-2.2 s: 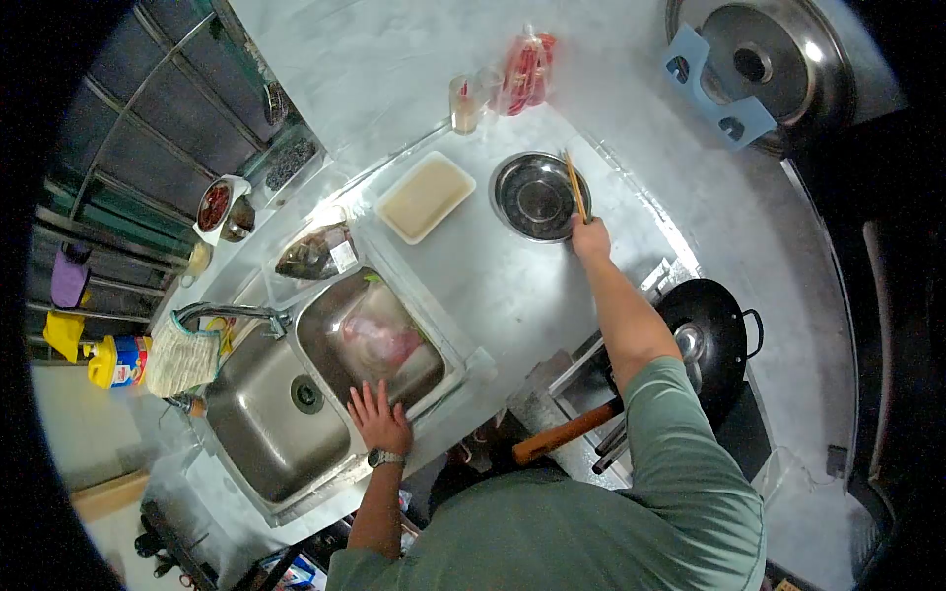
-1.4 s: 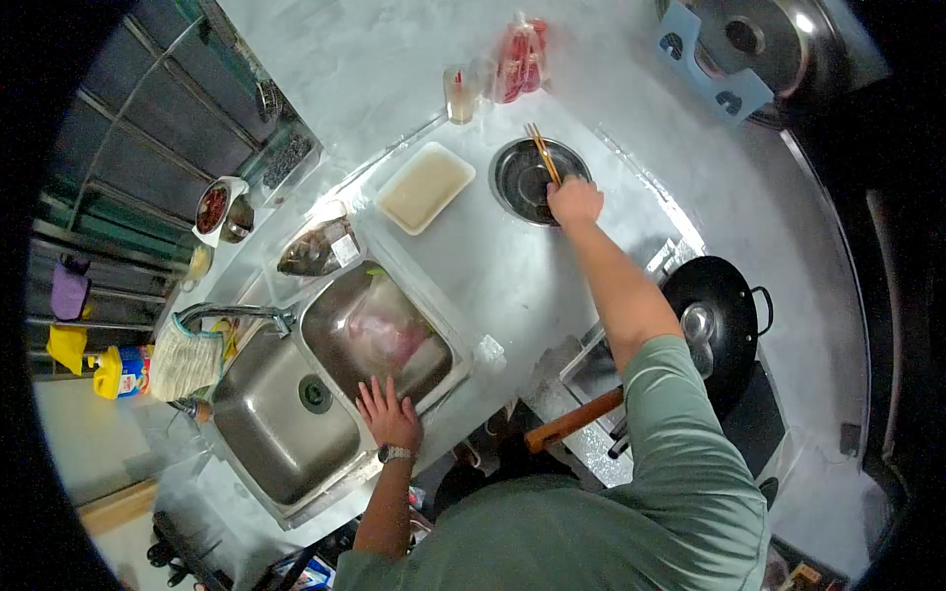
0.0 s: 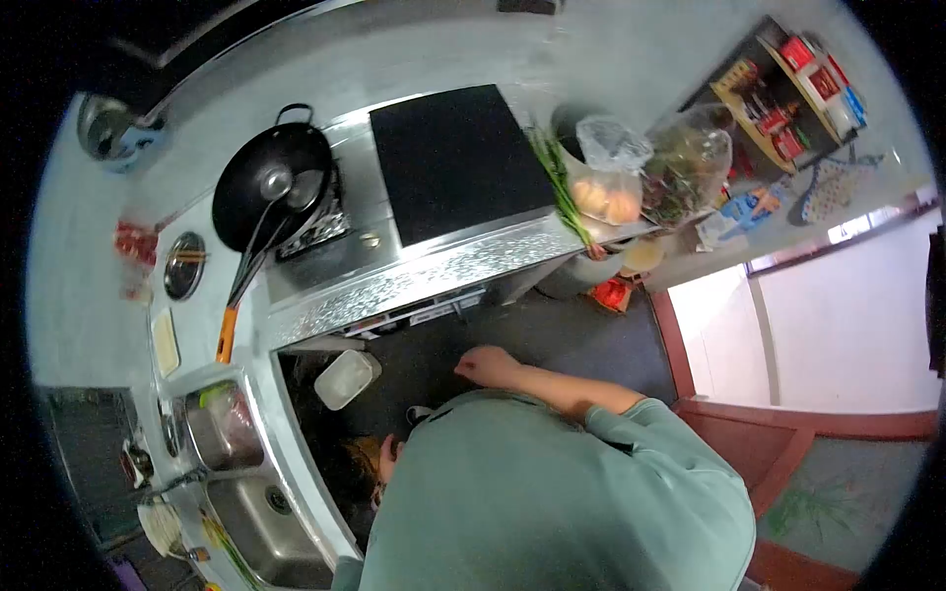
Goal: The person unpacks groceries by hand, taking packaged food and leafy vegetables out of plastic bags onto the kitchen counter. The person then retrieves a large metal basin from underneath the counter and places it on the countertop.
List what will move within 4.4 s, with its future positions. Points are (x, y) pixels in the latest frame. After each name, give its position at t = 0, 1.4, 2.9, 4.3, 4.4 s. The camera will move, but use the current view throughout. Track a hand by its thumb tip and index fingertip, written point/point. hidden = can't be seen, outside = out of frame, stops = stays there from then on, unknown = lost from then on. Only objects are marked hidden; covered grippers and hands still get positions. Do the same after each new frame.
small plastic bag of round yellowish produce: (608, 185) (608, 165) (717, 244) (814, 343) (816, 341)
left hand: (402, 443)/(388, 429) (447, 324)/(450, 316) (683, 224)/(704, 251) (803, 313)/(796, 329) (803, 314)/(794, 327)
right hand: (459, 371)/(463, 366) (617, 170)/(658, 155) (786, 229)/(782, 235) (838, 348)/(832, 343) (839, 345)/(836, 340)

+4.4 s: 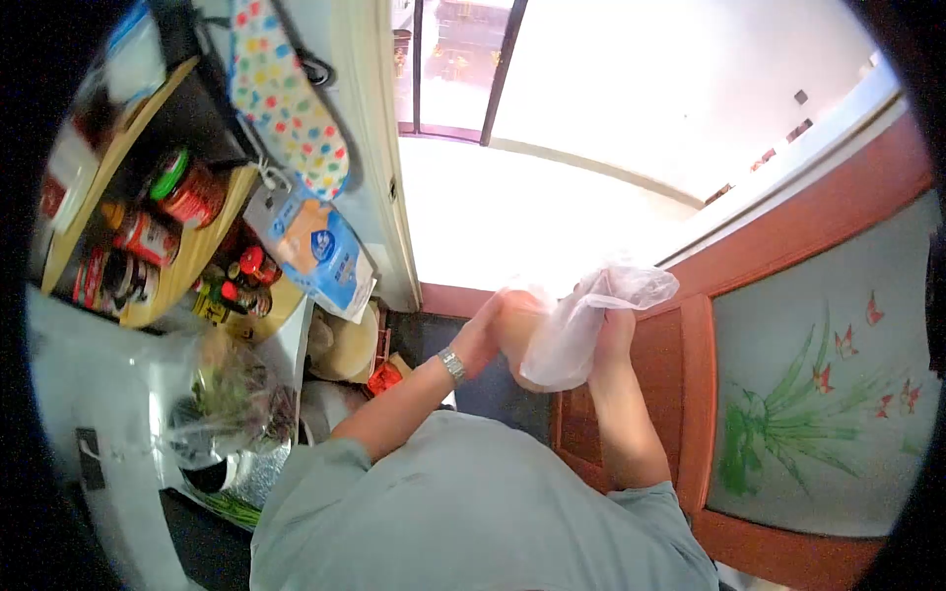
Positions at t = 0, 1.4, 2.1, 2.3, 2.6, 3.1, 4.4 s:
small plastic bag of round yellowish produce: (547, 337) (523, 77) (466, 27) outside outside (430, 8) outside
brown mesh door curtain with gold pattern: (451, 66) (451, 66) (451, 66) (451, 66) (451, 66) outside (481, 76)
left hand: (495, 293)/(515, 292) (524, 66)/(520, 59) (471, 44)/(466, 44) (454, 19)/(452, 19) (441, 15)/(433, 11) outside (404, 53)/(403, 58)
right hand: (606, 276)/(590, 275) (523, 70)/(515, 70) (458, 19)/(451, 20) outside (435, 2)/(431, 5) (420, 12)/(420, 18) (504, 3)/(498, 6)

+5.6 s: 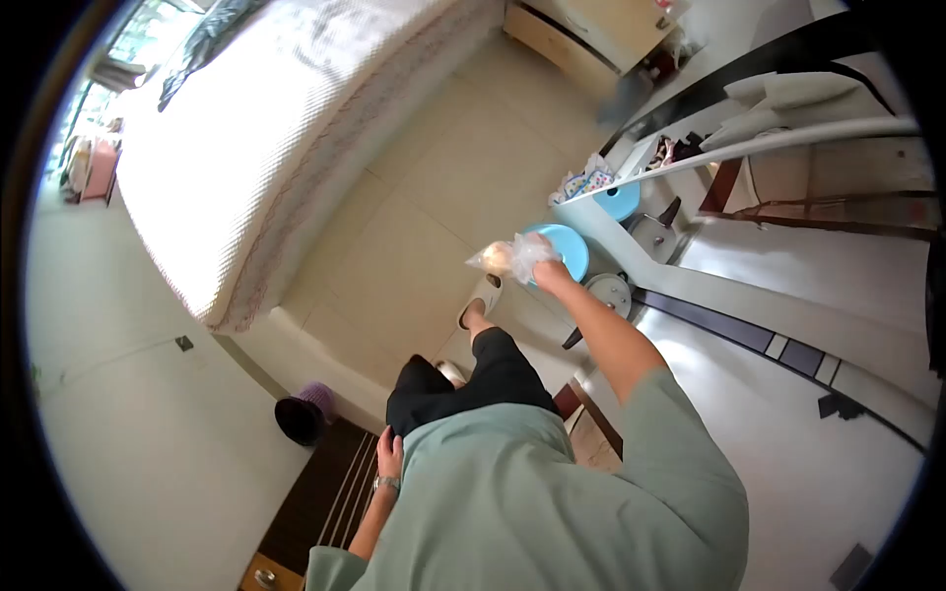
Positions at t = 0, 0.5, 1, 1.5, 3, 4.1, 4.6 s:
small plastic bag of round yellowish produce: (508, 257) (527, 195) (544, 193) (550, 195) (550, 195) hidden hidden
brown mesh door curtain with gold pattern: (594, 431) (594, 431) (594, 431) (594, 431) outside (667, 581) (699, 586)
left hand: (397, 437)/(388, 425) (384, 413)/(374, 402) (371, 390)/(362, 381) (346, 355)/(342, 344) (533, 531)/(548, 521) (694, 551)/(705, 547) (690, 488)/(684, 482)
right hand: (527, 253)/(524, 244) (535, 199)/(537, 203) (555, 205)/(557, 202) (523, 341)/(525, 341) outside outside (602, 569)/(599, 565)

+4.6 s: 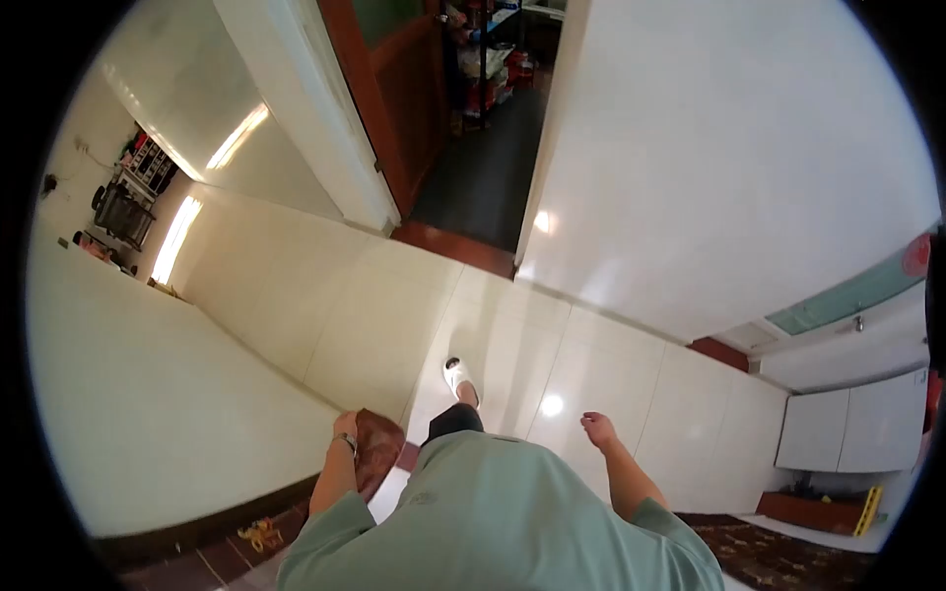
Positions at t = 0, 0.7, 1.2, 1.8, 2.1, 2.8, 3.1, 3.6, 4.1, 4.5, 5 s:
brown mesh door curtain with gold pattern: (362, 461) hidden hidden (556, 80) hidden hidden hidden hidden hidden hidden hidden
large clear plastic bag: hidden hidden (656, 97) (656, 97) (656, 97) (656, 97) (656, 97) (653, 96) (650, 123) (654, 118) (654, 117)
left hand: (353, 409)/(356, 413) (407, 238)/(405, 235) (404, 195)/(402, 197) (433, 103)/(434, 104) (455, 95)/(455, 98) (511, 89)/(512, 93) (539, 73)/(541, 77) (567, 72)/(570, 77) (576, 75)/(578, 80) (582, 76)/(584, 82) (583, 77)/(585, 83)
right hand: (581, 420)/(583, 415) (480, 231)/(481, 232) (471, 159)/(473, 162) (491, 101)/(494, 107) (523, 89)/(526, 94) (627, 62)/(631, 63) (664, 64)/(670, 67) (660, 92)/(662, 96) (664, 121)/(668, 126) (669, 116)/(672, 121) (660, 114)/(668, 119)

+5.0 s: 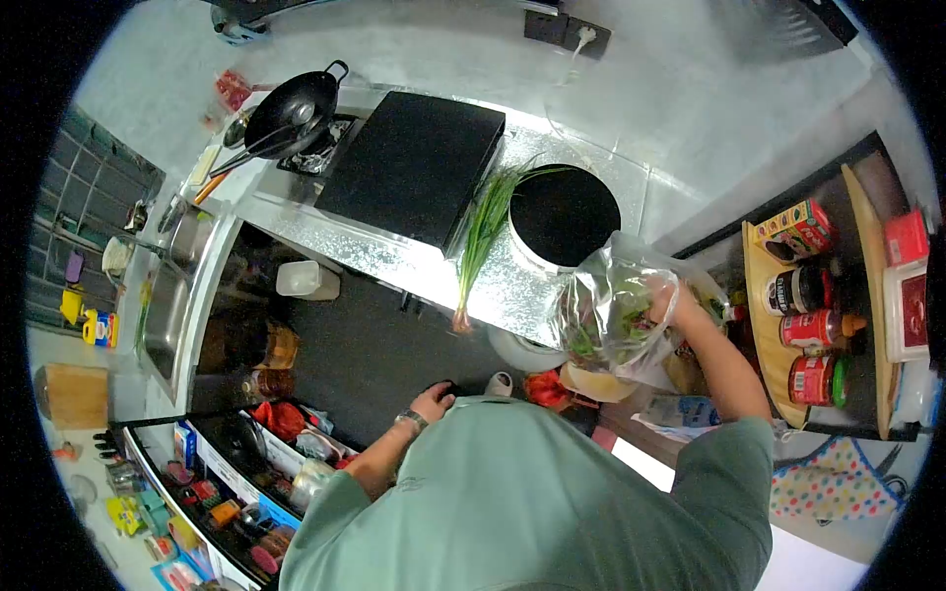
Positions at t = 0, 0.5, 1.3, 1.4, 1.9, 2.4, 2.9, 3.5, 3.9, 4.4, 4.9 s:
large clear plastic bag: (621, 303) (645, 320) (460, 222) (448, 216) (440, 206) (463, 199) (464, 209) (392, 188) (322, 192) (310, 190) (330, 194)
bunch of red and green leafy amaranth: (610, 313) (624, 306) (462, 217) (444, 212) (427, 204) (458, 196) (470, 211) (433, 186) (346, 184) (319, 195) (337, 202)
left hand: (453, 397)/(449, 384) (445, 389)/(446, 376) (354, 254)/(368, 227) (332, 239)/(356, 228) (357, 245)/(365, 232) (362, 241)/(363, 234) (362, 231)/(365, 244) (272, 186)/(277, 192) (240, 181)/(245, 188) (249, 172)/(254, 147) (267, 174)/(267, 165)
right hand: (652, 308)/(648, 287) (675, 341)/(685, 314) (473, 261)/(476, 260) (458, 254)/(454, 250) (451, 232)/(435, 243) (486, 227)/(463, 235) (499, 237)/(476, 241) (475, 215)/(463, 220) (378, 178)/(387, 186) (342, 181)/(377, 170) (360, 187)/(410, 162)

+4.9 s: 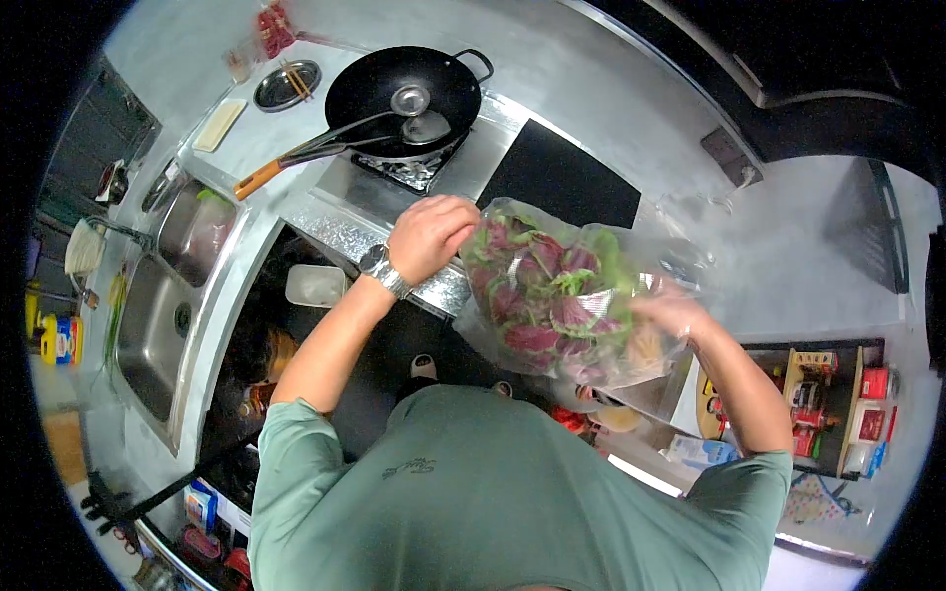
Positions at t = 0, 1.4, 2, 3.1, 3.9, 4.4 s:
large clear plastic bag: (569, 293) (577, 213) (547, 215) (535, 268) (559, 301) (551, 315)
bunch of red and green leafy amaranth: (556, 293) (592, 227) (585, 247) (580, 287) (599, 300) (600, 305)
left hand: (470, 228)/(476, 217) (495, 319)/(488, 295) (421, 220)/(430, 228) (419, 178)/(422, 181) (565, 281)/(567, 262) (579, 249)/(572, 247)
right hand: (623, 305)/(637, 271) (641, 263)/(632, 272) (633, 279)/(622, 284) (646, 302)/(654, 289) (651, 317)/(669, 296) (637, 311)/(659, 297)

